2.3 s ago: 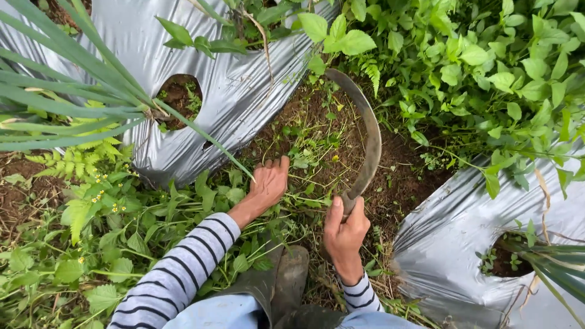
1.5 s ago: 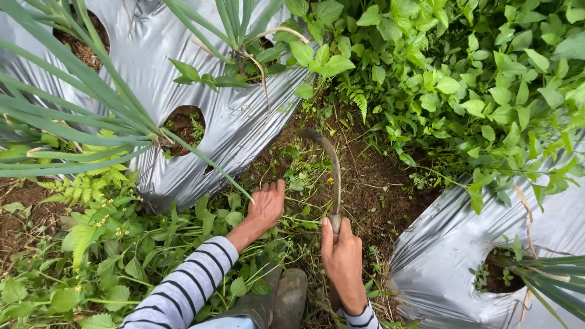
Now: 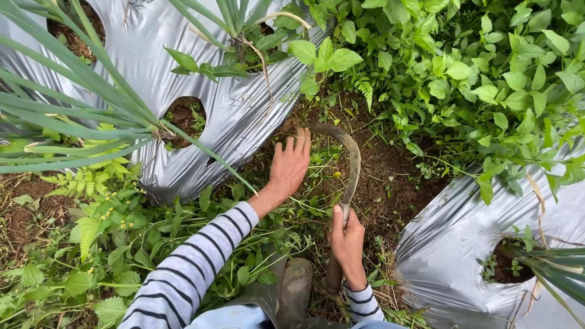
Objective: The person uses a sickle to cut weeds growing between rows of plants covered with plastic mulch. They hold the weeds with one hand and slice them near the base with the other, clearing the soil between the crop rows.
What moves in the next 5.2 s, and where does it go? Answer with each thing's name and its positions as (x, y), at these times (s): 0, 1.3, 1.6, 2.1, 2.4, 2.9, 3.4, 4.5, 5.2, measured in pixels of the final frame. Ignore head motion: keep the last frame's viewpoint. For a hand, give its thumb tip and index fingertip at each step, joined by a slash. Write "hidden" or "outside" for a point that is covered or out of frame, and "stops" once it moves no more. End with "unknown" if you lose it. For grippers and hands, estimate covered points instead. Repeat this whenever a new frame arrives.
curved sickle with wooden handle: (351, 187) (343, 202) (326, 189) (325, 187) (317, 189) (333, 197) (337, 199) (347, 222) (355, 175)
bunch of cut green weeds: (315, 174) (302, 179) (299, 175) (299, 178) (299, 180) (307, 189) (308, 188) (328, 204) (326, 183)
left hand: (300, 154)/(303, 131) (279, 153)/(282, 152) (281, 156)/(284, 152) (281, 159)/(284, 160) (280, 164)/(285, 162) (286, 185)/(289, 183) (285, 179)/(289, 195) (317, 199)/(320, 199) (305, 168)/(317, 156)
right hand: (336, 210)/(331, 219) (336, 221)/(333, 226) (325, 208)/(322, 220) (318, 202)/(319, 216) (313, 211)/(317, 221) (327, 213)/(325, 225) (330, 225)/(328, 235) (340, 233)/(337, 251) (345, 193)/(342, 209)

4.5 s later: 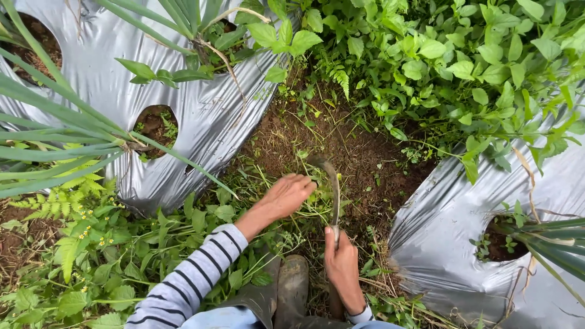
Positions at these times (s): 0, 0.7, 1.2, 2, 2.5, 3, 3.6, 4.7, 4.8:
curved sickle with wooden handle: (335, 212) (338, 164) (318, 161) (313, 161) (315, 162) (345, 175) (317, 157) (310, 168) (311, 177)
bunch of cut green weeds: (306, 196) (303, 175) (290, 178) (289, 200) (282, 192) stops
left hand: (305, 191)/(308, 191) (290, 161)/(302, 147) (285, 163)/(292, 160) (285, 191)/(292, 188) (291, 187)/(294, 161) (292, 128)/(291, 128) (270, 147)/(276, 134) (265, 165)/(276, 154) (263, 165)/(274, 154)
right hand: (328, 224)/(327, 242) (329, 183)/(328, 200) (316, 183)/(318, 198) (310, 183)/(314, 196) (308, 184)/(314, 198) (335, 196)/(332, 205) (310, 178)/(317, 192) (304, 189)/(314, 204) (303, 194)/(310, 210)

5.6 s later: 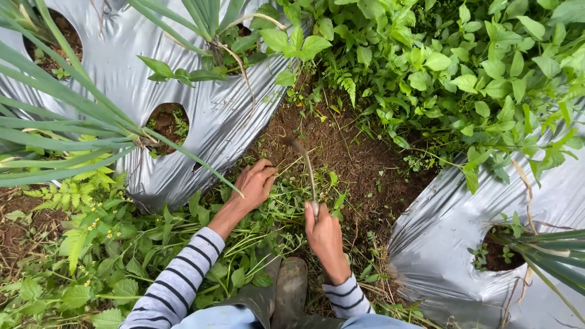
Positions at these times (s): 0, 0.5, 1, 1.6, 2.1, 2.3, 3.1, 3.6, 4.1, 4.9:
curved sickle with wooden handle: (313, 188) (324, 195) (330, 157) (337, 161) (335, 169) (326, 177) (326, 163) (339, 183) (338, 152) (362, 176)
left hand: (273, 178)/(278, 171) (271, 179)/(272, 179) (287, 175)/(290, 170) (287, 143)/(287, 131) (274, 148)/(284, 139) (275, 152)/(284, 142) (290, 169)/(294, 166) (313, 105)/(309, 114) (298, 118)/(305, 124) (307, 162)/(307, 153)
right hand: (308, 207)/(307, 219) (314, 214)/(314, 230) (321, 174)/(321, 191) (327, 176)/(327, 193) (324, 186)/(326, 202) (319, 192)/(319, 209) (320, 178)/(320, 192) (332, 201)/(333, 218) (331, 167)/(337, 178) (346, 192)/(343, 208)

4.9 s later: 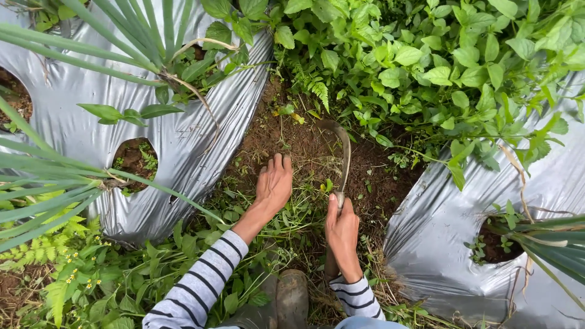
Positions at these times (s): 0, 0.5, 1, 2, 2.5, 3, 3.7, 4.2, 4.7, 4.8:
curved sickle with wooden handle: (344, 180) (367, 202) (410, 204) (402, 218) (407, 203) (418, 208) (420, 201) (397, 213) (415, 202) (418, 192)
left hand: (287, 173)/(286, 162) (303, 179)/(307, 169) (362, 182)/(374, 173) (355, 158)/(358, 159) (353, 156)/(349, 164) (369, 167)/(386, 165) (399, 152)/(397, 151) (376, 145)/(385, 146) (366, 154)/(366, 152) (368, 153)/(368, 153)
right hand: (328, 200)/(328, 215) (356, 219)/(349, 228) (384, 219)/(376, 224) (388, 228)/(373, 236) (387, 218)/(375, 224) (395, 223)/(387, 232) (397, 209)/(390, 215) (377, 223)/(368, 226) (391, 209)/(379, 216) (398, 198)/(385, 205)

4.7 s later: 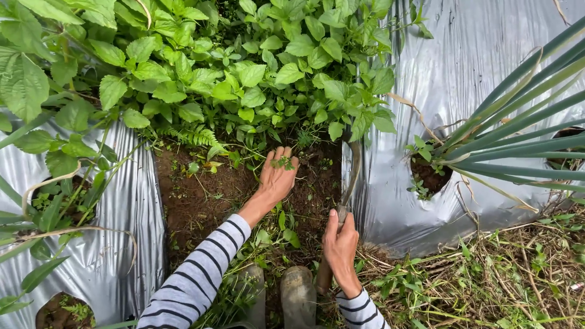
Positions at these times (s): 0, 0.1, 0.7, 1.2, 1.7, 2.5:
curved sickle with wooden handle: (348, 194) (346, 183) (345, 183) (337, 190) (340, 196) (327, 188)
left hand: (291, 168)/(290, 167) (291, 168)/(292, 168) (305, 191)/(306, 168) (300, 153)/(302, 149) (269, 157)/(281, 149) (267, 184)/(268, 166)
right hand: (332, 212)/(328, 223) (332, 200)/(327, 211) (331, 204)/(327, 216) (327, 209)/(323, 218) (327, 217)/(321, 223) (315, 211)/(311, 221)

